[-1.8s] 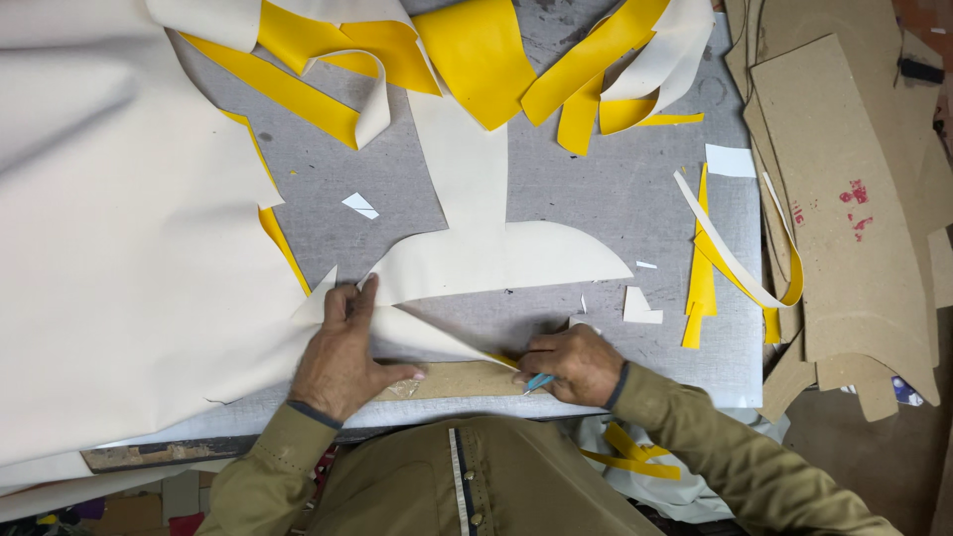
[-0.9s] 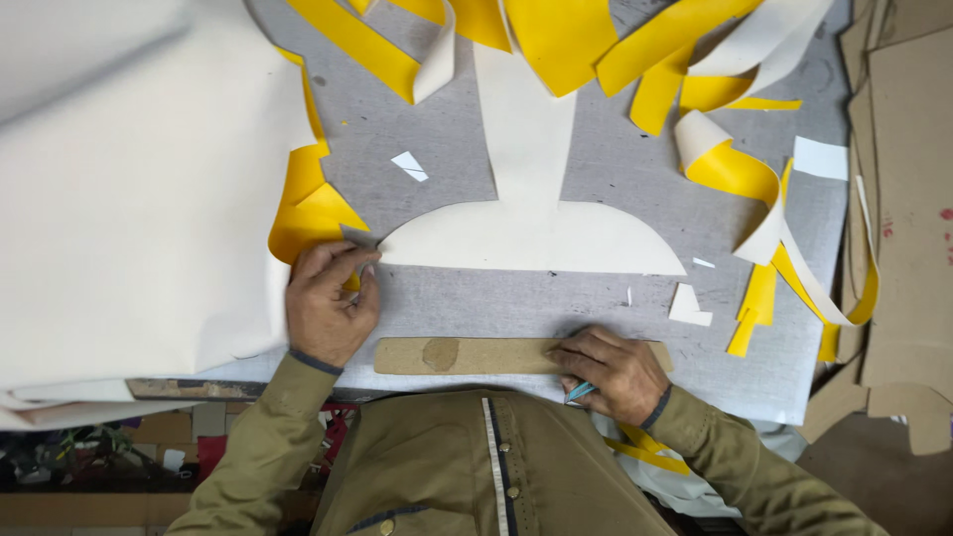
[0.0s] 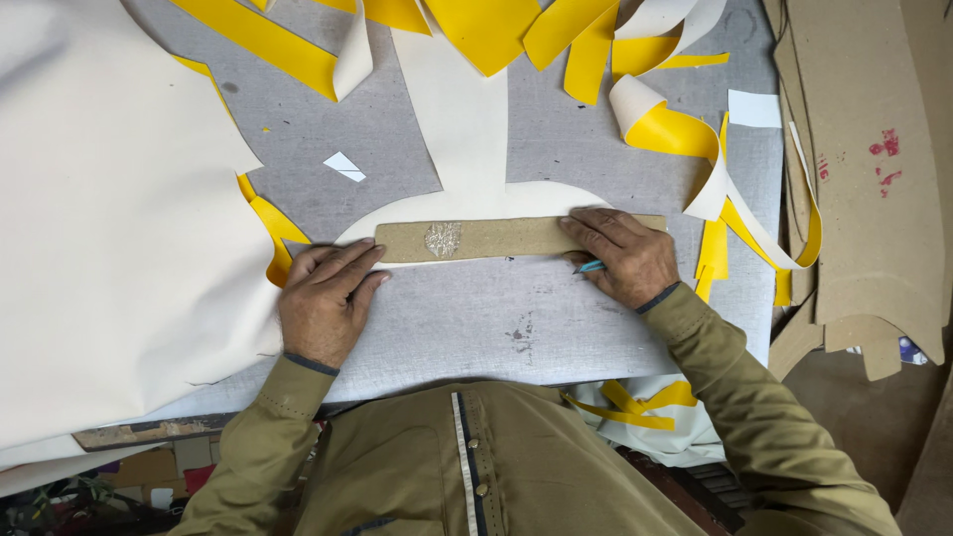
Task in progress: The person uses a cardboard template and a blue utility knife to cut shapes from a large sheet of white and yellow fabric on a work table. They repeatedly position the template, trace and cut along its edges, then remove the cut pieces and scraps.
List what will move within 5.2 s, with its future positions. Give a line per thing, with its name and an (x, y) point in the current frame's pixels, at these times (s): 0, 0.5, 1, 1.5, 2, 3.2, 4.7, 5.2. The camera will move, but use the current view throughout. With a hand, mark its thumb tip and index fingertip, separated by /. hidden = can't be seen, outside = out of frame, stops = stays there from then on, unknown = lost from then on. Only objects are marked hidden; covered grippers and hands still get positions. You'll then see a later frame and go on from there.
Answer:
blue utility knife: (590, 266) (580, 263) (571, 265) (628, 129) (344, 199) (700, 220) (734, 222) (796, 47)
cardboard strip template: (518, 237) (493, 243) (494, 243) (473, 248) (467, 264) (500, 239) (486, 346) (486, 346)
T-shaped white and yellow fabric piece: (468, 134) (468, 134) (468, 134) (468, 134) (468, 134) (468, 134) (468, 134) (483, 111)
white and yellow fabric strip: hidden hidden hidden hidden hidden hidden (625, 247) outside
left hand: (389, 278)/(381, 248) (371, 279)/(364, 257) (370, 282)/(355, 247) (469, 354)/(432, 270) (474, 368)/(436, 273) (497, 304)/(494, 228) (526, 294)/(519, 245) (456, 206)/(461, 190)
right hand: (573, 264)/(567, 224) (556, 260)/(547, 233) (546, 261)/(540, 236) (609, 94)/(606, 84) (369, 270)/(329, 276) (715, 225)/(704, 213) (675, 226)/(678, 222) (758, 30)/(744, 50)

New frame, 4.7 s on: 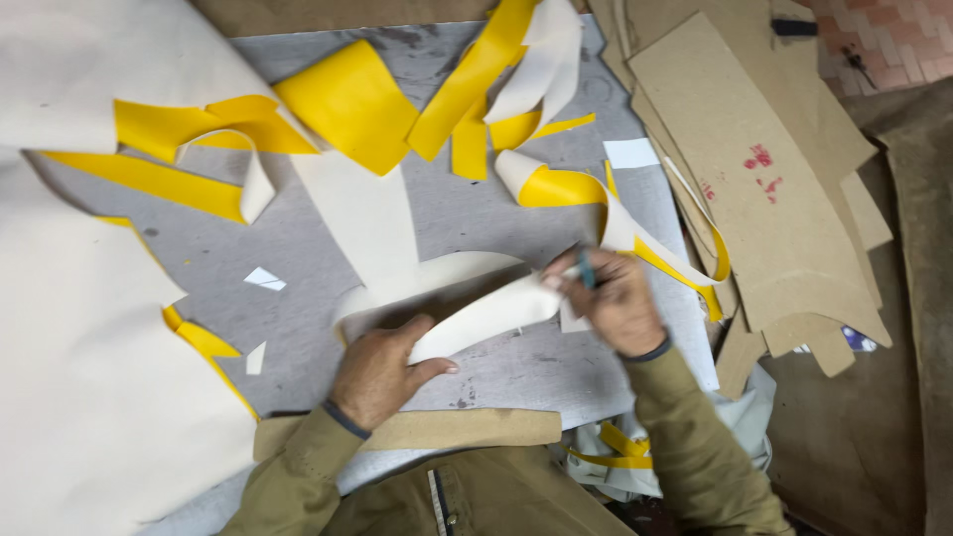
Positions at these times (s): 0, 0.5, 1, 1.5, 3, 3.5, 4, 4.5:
blue utility knife: (585, 268) (580, 131) (567, 323) (658, 244) (525, 356) (593, 293) (534, 328) (592, 291)
cardboard strip template: (414, 429) (414, 429) (414, 429) (414, 429) (404, 362) (381, 376) (401, 336) (394, 329)
T-shaped white and yellow fabric piece: (372, 216) (374, 224) (459, 258) (424, 260) (407, 306) (376, 322) (391, 307) (413, 354)
white and yellow fabric strip: (484, 316) (537, 101) (524, 99) stops
left hand: (447, 372)/(433, 330) (355, 312)/(357, 298) (388, 220)/(298, 136) (265, 288)/(245, 281) (302, 410)/(303, 361) (299, 414)/(295, 371) (311, 384)/(293, 346) (279, 390)/(243, 361)
right hand: (542, 283)/(543, 279) (549, 125)/(546, 140) (502, 360)/(503, 300) (596, 261)/(629, 212) (514, 378)/(510, 339) (582, 309)/(586, 290) (509, 339)/(513, 302) (560, 301)/(583, 290)

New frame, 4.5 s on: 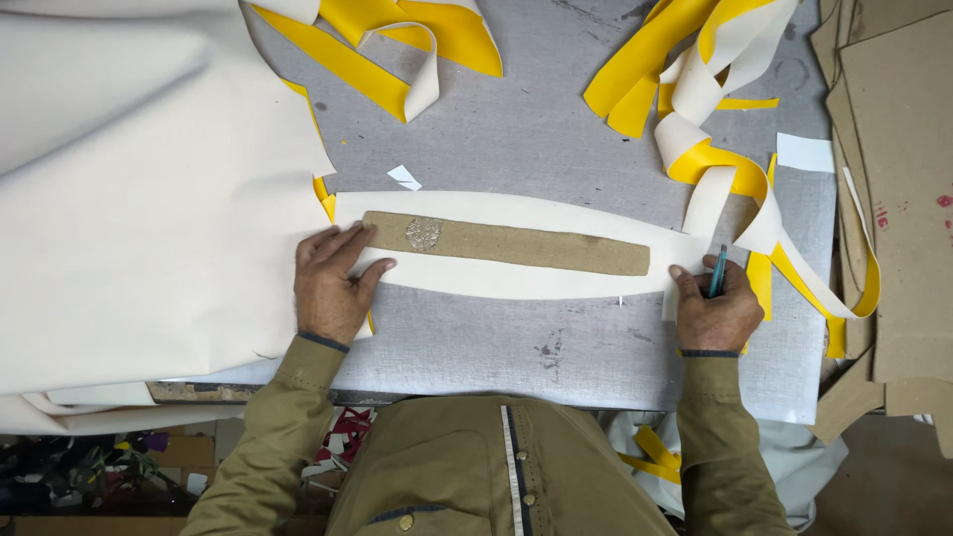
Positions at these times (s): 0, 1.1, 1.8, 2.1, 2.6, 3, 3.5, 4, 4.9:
blue utility knife: (718, 272) (662, 281) (666, 273) (681, 273) (397, 215) (438, 219) (666, 239) (656, 294) (666, 285)
cardboard strip template: (506, 244) (525, 251) (527, 237) (525, 237) (511, 241) (524, 236) (518, 240) (540, 241) (527, 260)
T-shaped white and yellow fabric piece: (514, 275) (534, 284) stops
left hand: (390, 265)/(368, 227) (402, 266)/(394, 244) (404, 251)/(394, 231) (403, 253)/(403, 235) (405, 264)/(413, 246) (407, 263)/(421, 242) (405, 261)/(422, 241) (409, 257)/(423, 222) (399, 274)/(415, 233)
right hand: (677, 273)/(705, 269) (618, 281)/(654, 265) (630, 267)/(672, 253) (649, 269)/(691, 250) (419, 228)/(403, 214) (463, 231)/(443, 216) (677, 248)/(669, 240) (633, 286)/(670, 248) (632, 291)/(665, 261)

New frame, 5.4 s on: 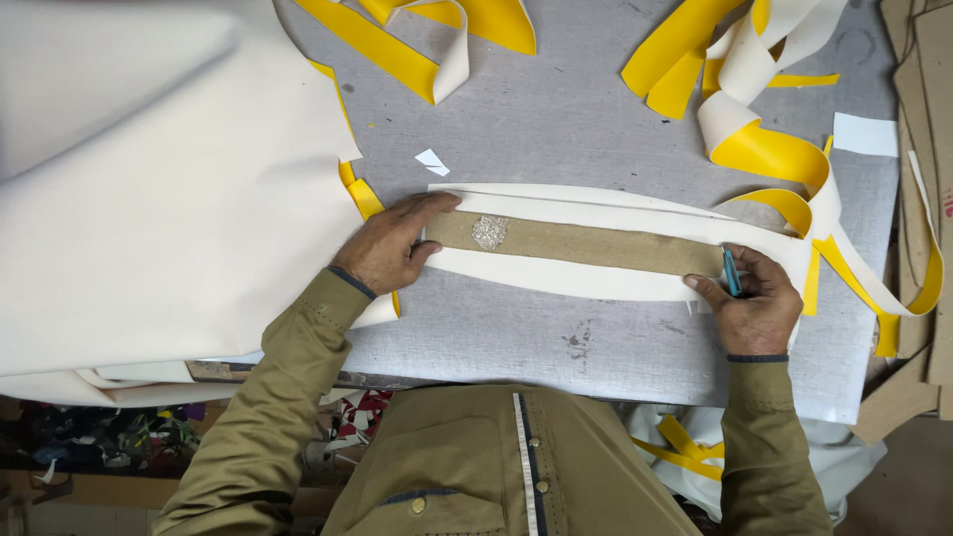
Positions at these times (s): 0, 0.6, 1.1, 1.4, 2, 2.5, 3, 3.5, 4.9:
blue utility knife: (731, 272) (737, 260) (737, 264) (725, 260) (740, 259) (443, 255) (538, 253) (805, 282) (740, 203)
cardboard strip template: (575, 244) (581, 233) (582, 236) (572, 236) (576, 243) (570, 241) (566, 233) (575, 236) (579, 220)
T-shaped white and yellow fabric piece: (584, 272) (584, 272) (584, 272) (584, 272) (584, 272) (584, 272) (584, 272) (584, 272) (583, 194)
left hand: (443, 250)/(460, 195) (446, 244)/(466, 218) (451, 248)/(470, 224) (433, 246)/(453, 224) (437, 243)/(457, 230) (501, 235)/(496, 229) (448, 217)/(520, 227) (469, 203)/(520, 223) (478, 218)/(477, 158)
right hand: (696, 284)/(732, 258) (700, 270)/(733, 251) (702, 273)/(734, 245) (692, 271)/(721, 248) (706, 275)/(744, 243) (466, 264)/(434, 248) (564, 271)/(540, 249) (830, 292)/(812, 278) (673, 251)/(725, 211)

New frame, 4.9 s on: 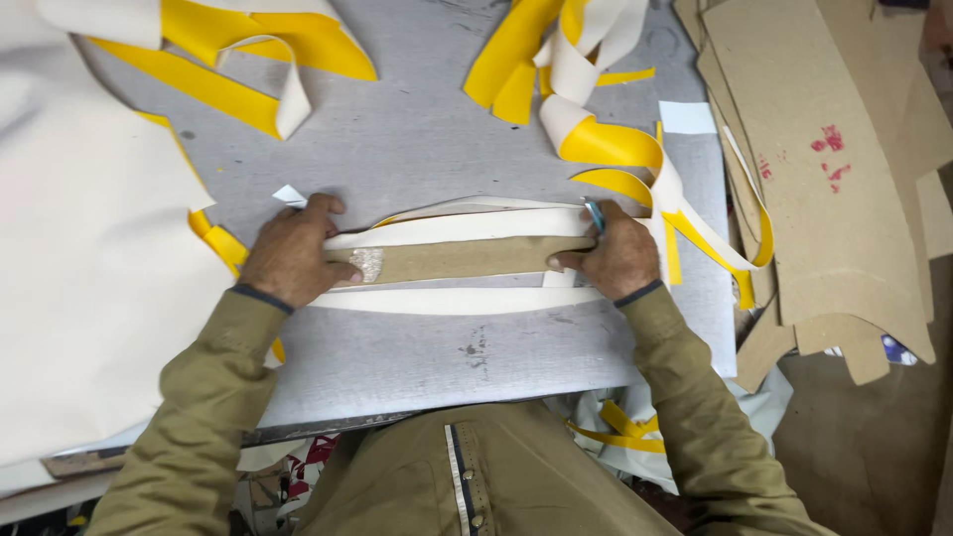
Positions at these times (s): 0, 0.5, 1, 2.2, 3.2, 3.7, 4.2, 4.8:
blue utility knife: (596, 216) (495, 228) (619, 222) (450, 306) (664, 438) (687, 250) (619, 471) outside
cardboard strip template: (454, 259) (443, 267) (488, 267) hidden hidden hidden hidden hidden
T-shaped white and yellow fabric piece: (469, 228) (430, 241) (462, 230) outside stops
white and yellow fabric strip: (612, 144) (612, 144) (612, 144) (612, 144) (632, 138) (601, 17) outside outside
wide notched white and yellow fabric piece: (209, 22) (209, 22) (209, 22) (209, 22) (209, 22) (209, 22) (209, 22) outside
thin curved fabric offcut: (730, 256) (730, 256) (730, 256) (730, 256) (730, 256) (691, 245) hidden hidden
narrow yellow fabric scraps: (673, 253) (673, 253) (673, 253) (673, 253) (656, 484) hidden hidden hidden
long white fabric trimmings: (454, 302) (454, 302) (454, 302) (413, 282) (648, 486) hidden hidden hidden
left hand: (356, 275)/(344, 217) (368, 285)/(366, 243) (367, 273)/(358, 246) (398, 296)/(395, 266) (577, 111)/(590, 74) outside (590, 447)/(609, 441) outside
right hand: (550, 270)/(588, 225) (517, 290)/(493, 222) (640, 204)/(590, 190) (470, 309)/(453, 279) (642, 484)/(632, 429) (673, 260)/(679, 237) (621, 507)/(615, 486) outside

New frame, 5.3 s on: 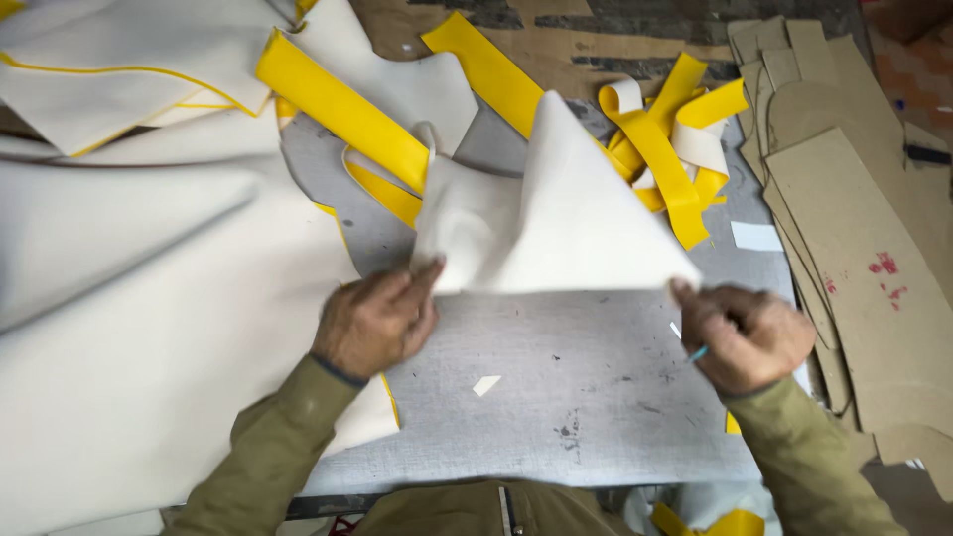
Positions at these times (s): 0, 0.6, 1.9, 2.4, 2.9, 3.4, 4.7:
blue utility knife: (698, 353) (595, 318) (649, 342) (677, 375) (685, 231) hidden (671, 207)
wide notched white and yellow fabric piece: (543, 231) (511, 348) (500, 386) (529, 358) (534, 364) (501, 369) (501, 369)
long folded white and yellow fabric offcut: (365, 112) (365, 112) (365, 112) (365, 112) (365, 112) (352, 160) (646, 126)
left hand: (421, 302)/(431, 265) (433, 330)/(421, 309) (422, 404)/(374, 324) (457, 431)/(414, 375) (514, 430)/(495, 357) (339, 275)/(336, 264) (330, 207)/(294, 173)
right hand: (669, 303)/(677, 307) (572, 320)/(576, 307) (620, 349)/(646, 319) (650, 372)/(691, 334) (645, 243)/(668, 218) (406, 257)/(382, 235) (641, 236)/(661, 201)

